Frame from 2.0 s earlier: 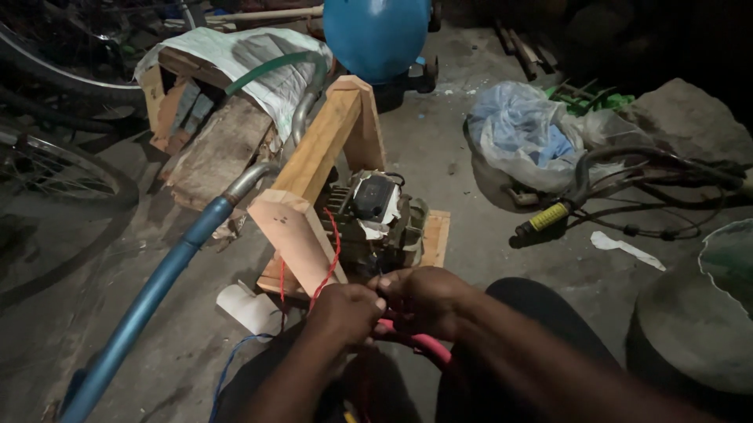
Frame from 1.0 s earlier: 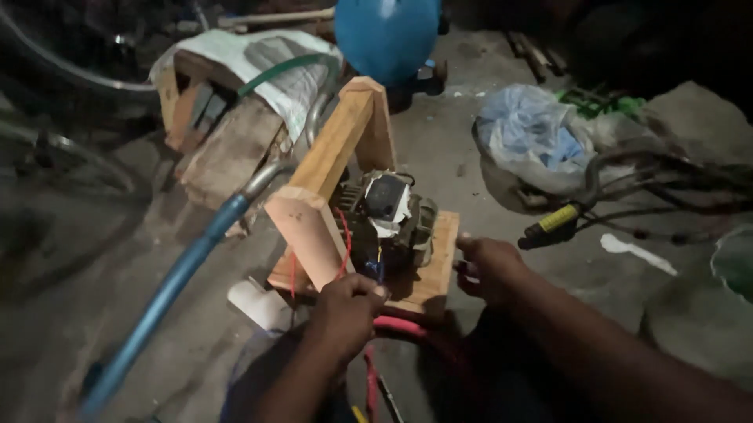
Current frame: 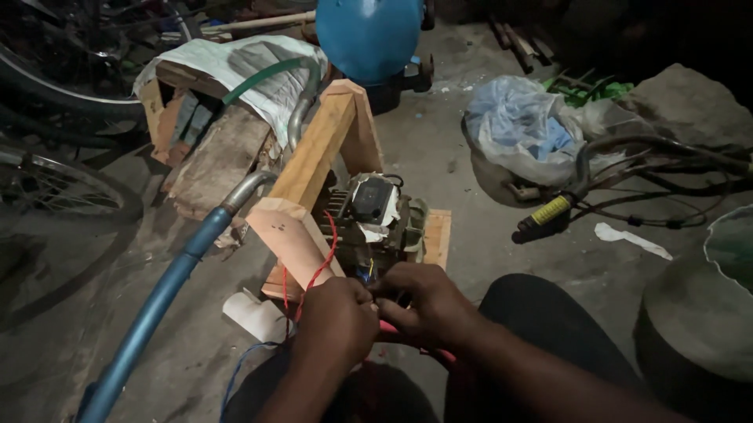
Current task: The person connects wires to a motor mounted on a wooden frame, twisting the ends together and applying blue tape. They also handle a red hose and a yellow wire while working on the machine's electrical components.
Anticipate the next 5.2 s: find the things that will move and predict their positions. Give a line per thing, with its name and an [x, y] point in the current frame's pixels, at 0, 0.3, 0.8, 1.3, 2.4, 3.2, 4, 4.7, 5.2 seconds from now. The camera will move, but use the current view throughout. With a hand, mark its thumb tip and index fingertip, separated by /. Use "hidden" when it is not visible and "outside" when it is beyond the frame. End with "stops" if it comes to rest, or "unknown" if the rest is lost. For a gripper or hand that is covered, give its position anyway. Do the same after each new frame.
blue and yellow motor wires: [369, 276] [366, 275] [363, 275] [370, 270] [376, 268] [375, 271] [375, 272] [380, 254] [377, 276]
left hand: [372, 305]/[369, 306] [363, 300]/[361, 304] [362, 298]/[356, 305] [376, 301]/[368, 297] [372, 315]/[376, 300] [370, 298]/[366, 298] [377, 302]/[369, 291] [382, 311]/[368, 303] [364, 311]/[369, 325]
right hand: [379, 307]/[375, 293] [372, 301]/[371, 291] [367, 302]/[373, 293] [386, 258]/[380, 276] [383, 290]/[380, 285] [381, 276]/[379, 287] [387, 277]/[379, 285] [384, 297]/[392, 280] [401, 273]/[401, 254]

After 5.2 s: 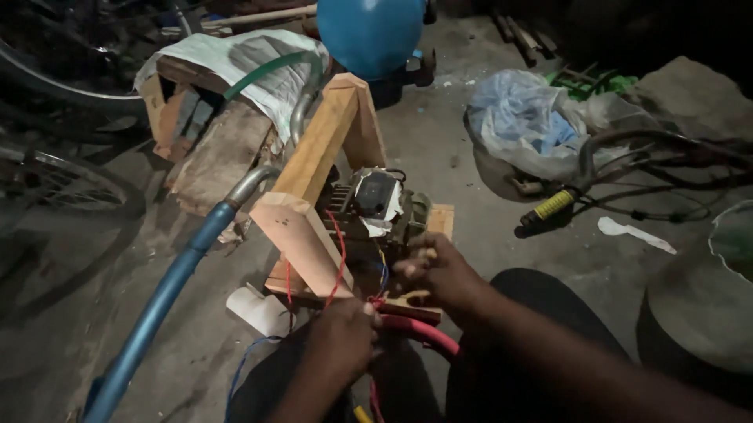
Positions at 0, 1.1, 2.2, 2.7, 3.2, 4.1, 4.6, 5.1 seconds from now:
red power wire: [374, 388] hidden [377, 325] [387, 308] [386, 311] [388, 319] [398, 315] hidden
left hand: [370, 307]/[374, 321] [387, 317]/[386, 322] [371, 303]/[380, 291] [386, 324]/[386, 301] [386, 325]/[396, 314] [388, 312]/[394, 312] [394, 306]/[396, 304] [388, 306]/[397, 308]
right hand: [407, 269]/[408, 251] [395, 316]/[391, 304] [426, 308]/[422, 328] [411, 310]/[415, 328] [397, 306]/[392, 298] [394, 301]/[408, 276] [392, 309]/[403, 295] [395, 328]/[393, 305]

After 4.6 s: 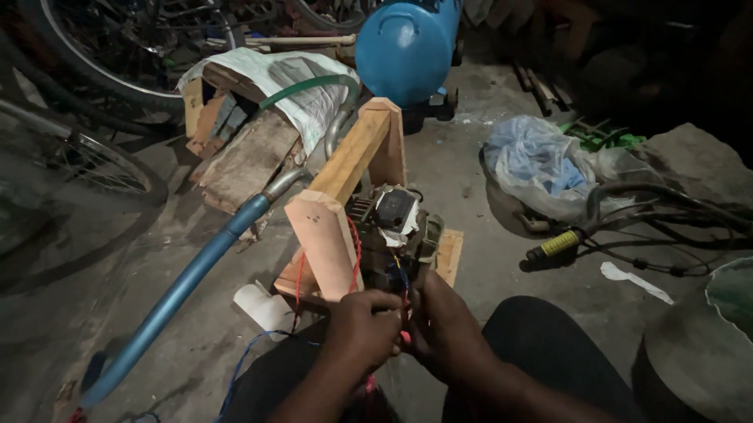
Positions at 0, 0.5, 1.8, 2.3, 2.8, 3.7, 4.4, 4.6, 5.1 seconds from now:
blue and yellow motor wires: [402, 275] [399, 280] [400, 283] [399, 291] stops
red power wire: [407, 318] hidden [401, 322] [400, 331] [401, 329] [398, 333] [399, 335] [401, 335] [408, 346]
left hand: [402, 310]/[403, 310] [397, 309]/[404, 313] [400, 331]/[395, 324] [399, 339]/[395, 329] [395, 336]/[399, 329] [393, 338]/[392, 313] [392, 341]/[399, 329] [392, 339]/[398, 331] [403, 339]/[407, 331]
right hand: [403, 310]/[415, 298] [404, 330]/[405, 306] [413, 319]/[409, 327] [410, 326]/[405, 332] [404, 330]/[406, 335] [408, 326]/[400, 321] [404, 334]/[400, 336] [404, 335]/[398, 338] [399, 359]/[395, 360]

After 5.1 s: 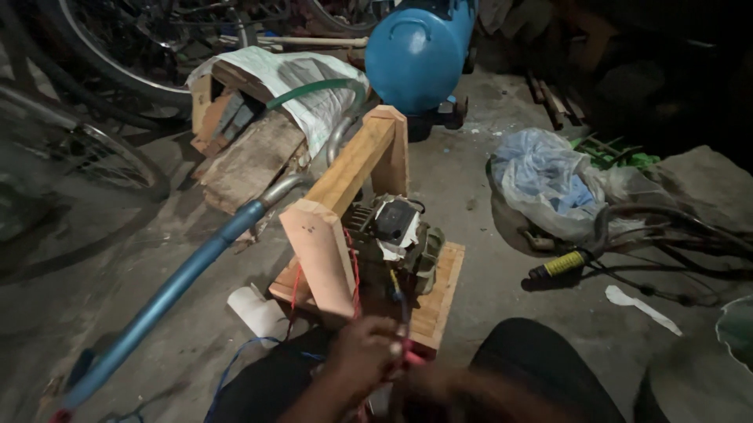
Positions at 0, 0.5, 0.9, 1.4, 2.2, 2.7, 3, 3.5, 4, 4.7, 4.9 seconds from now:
blue and yellow motor wires: [399, 294] [395, 286] [385, 295] [388, 296] [399, 274] [385, 295] [390, 289] [399, 285] [402, 287] [393, 285] [396, 283]
red power wire: [405, 349] [388, 348] [376, 344] hidden hidden hidden hidden hidden [369, 371] [374, 363] [373, 362]
left hand: [400, 342]/[405, 334] [395, 312]/[394, 327] [383, 322]/[382, 332] [386, 329]/[383, 340] [394, 295]/[387, 307] [376, 320]/[374, 306] [389, 330]/[370, 325] [401, 331]/[394, 339] [382, 313]/[383, 317] [386, 327]/[384, 315] [393, 328]/[388, 317]
right hand: [395, 361]/[391, 362] [414, 289]/[392, 307] [382, 273]/[380, 277] [386, 273]/[386, 270] [398, 261]/[392, 273] [386, 276]/[380, 280] [407, 263]/[388, 287] [402, 310]/[404, 311] [404, 309]/[399, 320] [413, 290]/[397, 302] [400, 306]/[395, 307]

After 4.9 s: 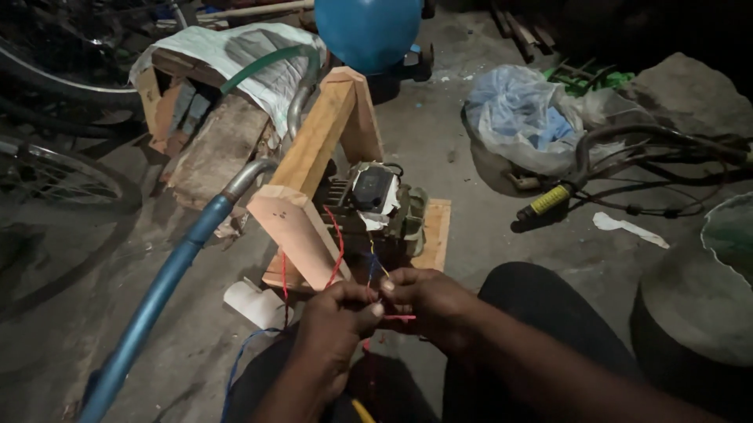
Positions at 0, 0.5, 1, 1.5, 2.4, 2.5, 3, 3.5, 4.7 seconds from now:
blue and yellow motor wires: [376, 264] [380, 255] [394, 248] [396, 245] [375, 264] stops
red power wire: [366, 347] [368, 346] [372, 360] [377, 376] [359, 394] hidden hidden hidden [360, 384]
left hand: [380, 310]/[374, 300] [380, 293]/[368, 284] [390, 288]/[390, 273] [397, 289]/[392, 284] [377, 300]/[376, 301] [370, 298]/[370, 302] [371, 312]/[372, 307] [370, 317]/[373, 310] [377, 310]/[387, 314]
right hand: [384, 287]/[380, 289] [387, 278]/[387, 280] [396, 267]/[396, 270] [409, 255]/[408, 263] [401, 252]/[391, 270] [396, 261]/[388, 266] [389, 275]/[385, 267] [385, 277]/[394, 255] [387, 279]/[388, 258]

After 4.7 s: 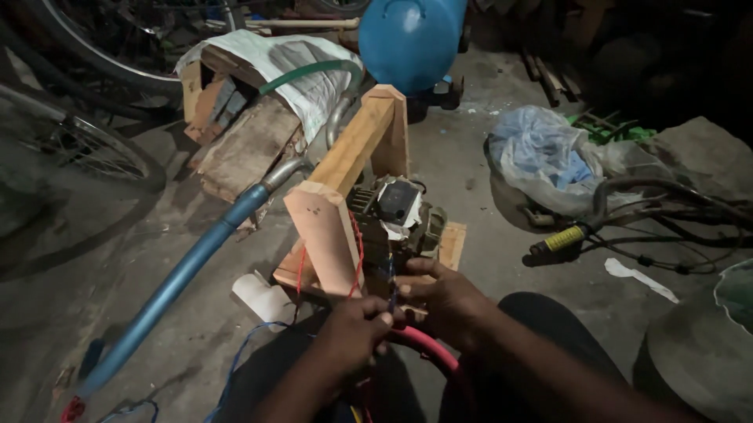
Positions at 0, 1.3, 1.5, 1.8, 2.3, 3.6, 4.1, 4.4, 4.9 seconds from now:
red power wire: [365, 388] [361, 405] [360, 408] [362, 409] hidden hidden hidden hidden hidden
left hand: [390, 317]/[399, 322] [386, 318]/[385, 306] [386, 314]/[384, 286] [385, 317]/[394, 298] [388, 326]/[391, 310] [379, 321]/[373, 300] [370, 315]/[378, 302] [373, 320]/[384, 306] [380, 322]/[382, 313]
right hand: [405, 287]/[406, 267] [391, 289]/[404, 283] [416, 270]/[399, 281] [408, 291]/[392, 284] [406, 297]/[397, 304] [397, 301]/[387, 302] [399, 299]/[393, 305] [401, 308]/[402, 315] [404, 324]/[409, 336]

